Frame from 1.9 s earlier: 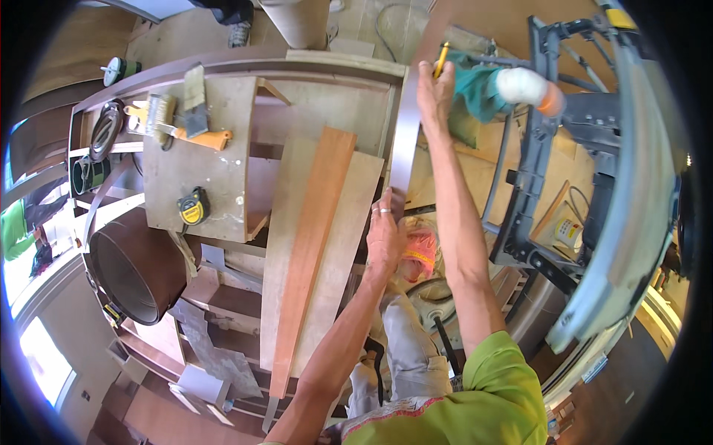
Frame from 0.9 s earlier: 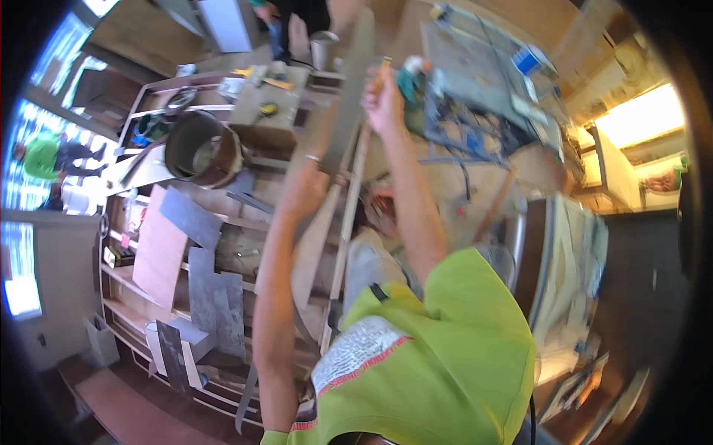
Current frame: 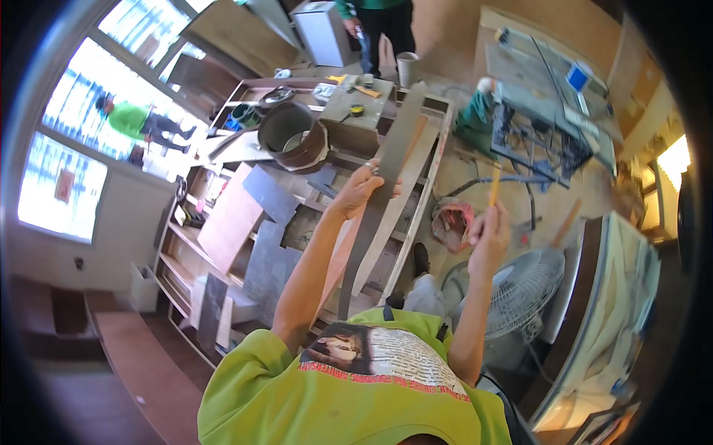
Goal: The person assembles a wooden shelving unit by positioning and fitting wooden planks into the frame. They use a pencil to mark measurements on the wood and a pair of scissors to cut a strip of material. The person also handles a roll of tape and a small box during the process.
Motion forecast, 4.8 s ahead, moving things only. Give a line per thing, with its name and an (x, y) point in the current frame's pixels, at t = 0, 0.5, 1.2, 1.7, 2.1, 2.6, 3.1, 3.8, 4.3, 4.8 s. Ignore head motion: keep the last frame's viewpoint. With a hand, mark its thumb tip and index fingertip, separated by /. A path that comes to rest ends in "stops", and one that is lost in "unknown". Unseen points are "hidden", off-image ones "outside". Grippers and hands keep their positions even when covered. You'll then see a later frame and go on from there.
long gray-brown edge banding strip: (382, 187) (345, 210) (350, 210) (348, 229) (337, 238) (326, 265) (351, 286) (386, 261) (355, 227) (341, 166)
yellow pencil: (495, 187) (388, 88) hidden hidden hidden hidden hidden hidden hidden hidden
left hand: (382, 181)/(390, 166) (347, 197)/(353, 177) (348, 205)/(355, 189) (345, 227)/(352, 210) (336, 235)/(344, 215) (324, 252)/(328, 228) (352, 265)/(356, 238) (377, 264)/(377, 240) (328, 237)/(325, 214) (325, 136)/(324, 128)
right hand: (492, 206)/(487, 191) (401, 118)/(394, 115) unknown

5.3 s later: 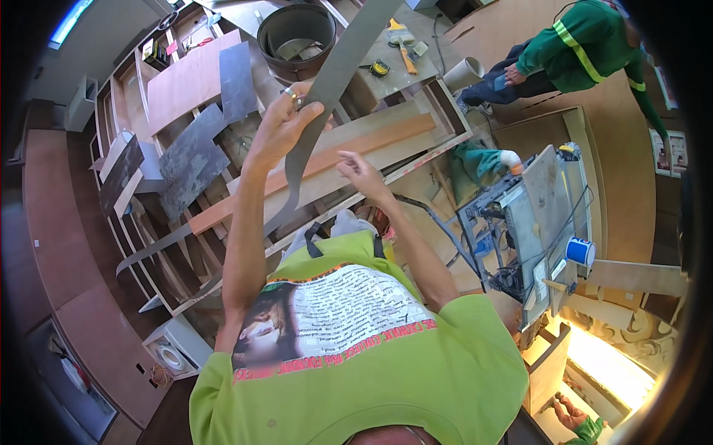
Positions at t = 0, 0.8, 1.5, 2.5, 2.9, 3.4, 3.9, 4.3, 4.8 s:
long gray-brown edge banding strip: (305, 136) (353, 138) (348, 83) (357, 74) (354, 73) stops
yellow-handled paintbrush: (398, 32) (398, 32) (398, 32) (398, 32) (394, 25) (370, 44) stops
left hand: (322, 106)/(326, 96) (366, 127)/(369, 117) (350, 86)/(349, 81) (359, 73)/(357, 70) stops
right hand: (340, 169)/(341, 156) (408, 181)/(408, 178) (408, 82)/(408, 81) (397, 54)/(397, 47) (395, 42)/(398, 40) (386, 46)/(388, 46) (401, 42)/(405, 38) (417, 31)/(422, 31) (407, 68)/(401, 57)

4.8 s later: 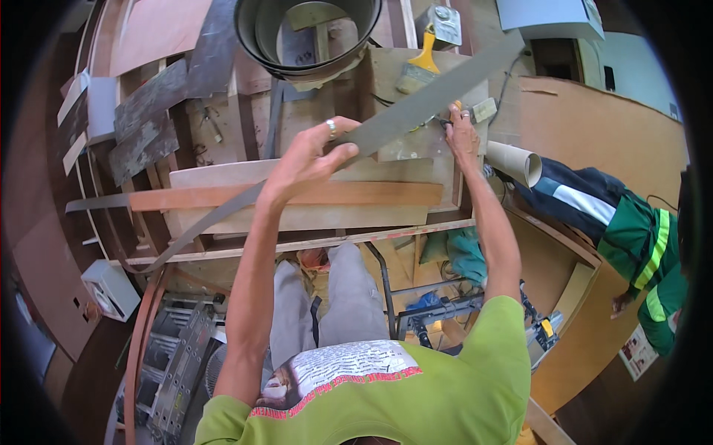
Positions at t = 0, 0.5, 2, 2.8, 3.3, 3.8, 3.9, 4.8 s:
long gray-brown edge banding strip: (343, 147) (276, 195) (223, 372) (307, 373) (347, 362) (314, 360) (306, 358) (271, 358)
black-handled scissors: hidden hidden (433, 421) (481, 371) (498, 376) (488, 350) (484, 346) (370, 362)
left hand: (354, 150)/(360, 137) (377, 179)/(390, 152) (277, 399)/(267, 399) (367, 397)/(364, 355) (384, 370)/(395, 338) (350, 371)/(356, 352) (340, 369)/(345, 348) (319, 375)/(348, 353)
right hand: (451, 126)/(452, 107) (456, 116)/(459, 105) (409, 428)/(468, 411) (459, 389)/(451, 357) (474, 390)/(471, 360) (463, 356)/(471, 336) (459, 353)/(459, 332) (360, 381)/(365, 363)

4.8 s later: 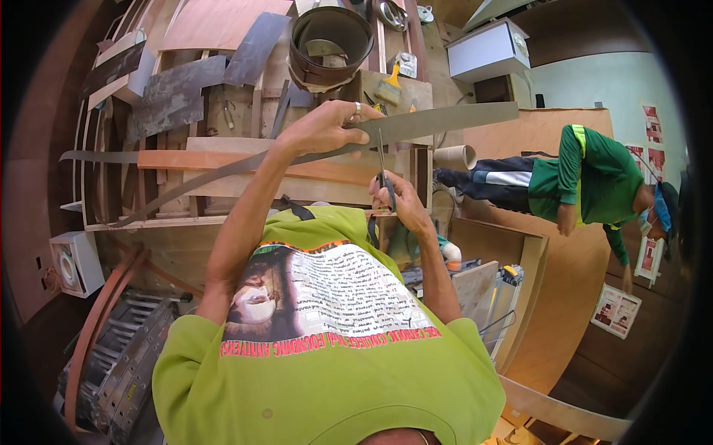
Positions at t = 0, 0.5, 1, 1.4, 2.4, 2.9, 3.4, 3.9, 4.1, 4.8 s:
long gray-brown edge banding strip: (329, 145) (326, 143) (324, 145) (324, 145) (321, 152) (322, 150) (319, 154) (318, 159) stops
black-handled scissors: (383, 172) (383, 170) (383, 172) (380, 173) (380, 179) (378, 181) (376, 182) (375, 184) stops
left hand: (364, 138)/(381, 121) (363, 138)/(381, 120) (360, 139)/(382, 118) (359, 140)/(381, 119) (362, 138)/(384, 95) (360, 134)/(387, 92) (358, 139)/(383, 95) (357, 143)/(381, 98) (359, 146)/(378, 102) (356, 149)/(380, 104)
right hand: (378, 190)/(376, 193) (376, 185)/(376, 189) (374, 186)/(376, 192) (372, 188)/(375, 194) (372, 194)/(375, 199) (368, 194)/(375, 203) (367, 193)/(372, 202) (366, 194)/(370, 203) stops

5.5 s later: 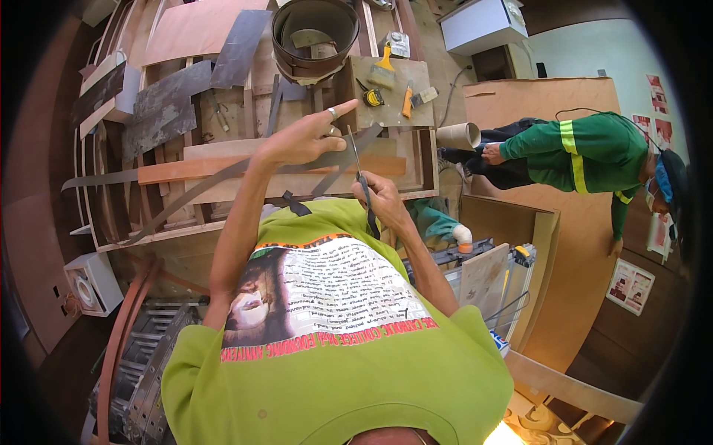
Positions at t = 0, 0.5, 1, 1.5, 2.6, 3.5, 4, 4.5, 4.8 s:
long gray-brown edge banding strip: (236, 170) (242, 167) (283, 130) (324, 87) (338, 100) (367, 119) (365, 120) (368, 117) (369, 115)
short gray edge banding piece: (348, 159) (348, 159) (348, 159) (348, 159) (397, 112) (440, 163) stops
black-handled scissors: (362, 178) (384, 155) (391, 124) (381, 109) stops
left hand: (340, 146)/(357, 97) (349, 143)/(361, 107) (328, 129)/(335, 126) (319, 116)/(317, 116) (326, 104)/(323, 103) (361, 122)/(354, 122) (363, 125)/(358, 123) (369, 120)/(363, 120) (372, 118)/(363, 120)
right hand: (354, 185)/(361, 195) (377, 161)/(367, 174) (384, 124)/(391, 134) (384, 132)/(385, 136) (397, 112)/(394, 119) (432, 165)/(442, 157) stops

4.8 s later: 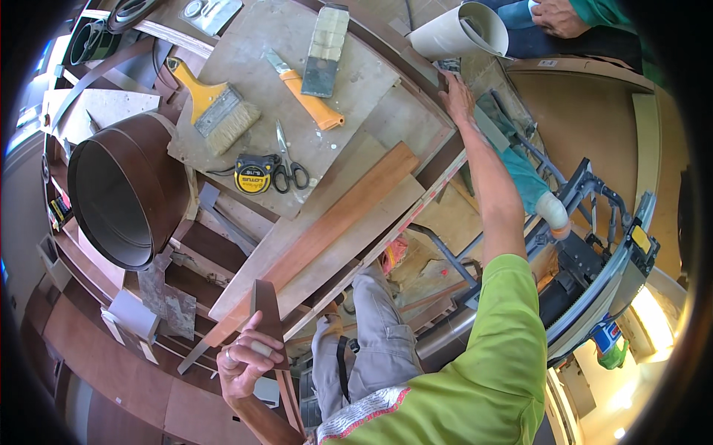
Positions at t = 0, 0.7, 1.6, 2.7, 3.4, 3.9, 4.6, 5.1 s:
long gray-brown edge banding strip: (265, 309) (258, 317) (260, 406) (252, 418) (257, 442) (245, 425) outside outside
short gray edge banding piece: (461, 100) (461, 102) (268, 152) hidden hidden hidden hidden hidden
left hand: (270, 366)/(266, 368) (269, 372)/(266, 373) (272, 414)/(274, 403) (280, 424)/(239, 428) (250, 423)/(229, 441) (251, 437)/(232, 438) outside outside
right hand: (443, 92)/(444, 72) (445, 98)/(448, 77) (278, 323)/(257, 295) outside unknown

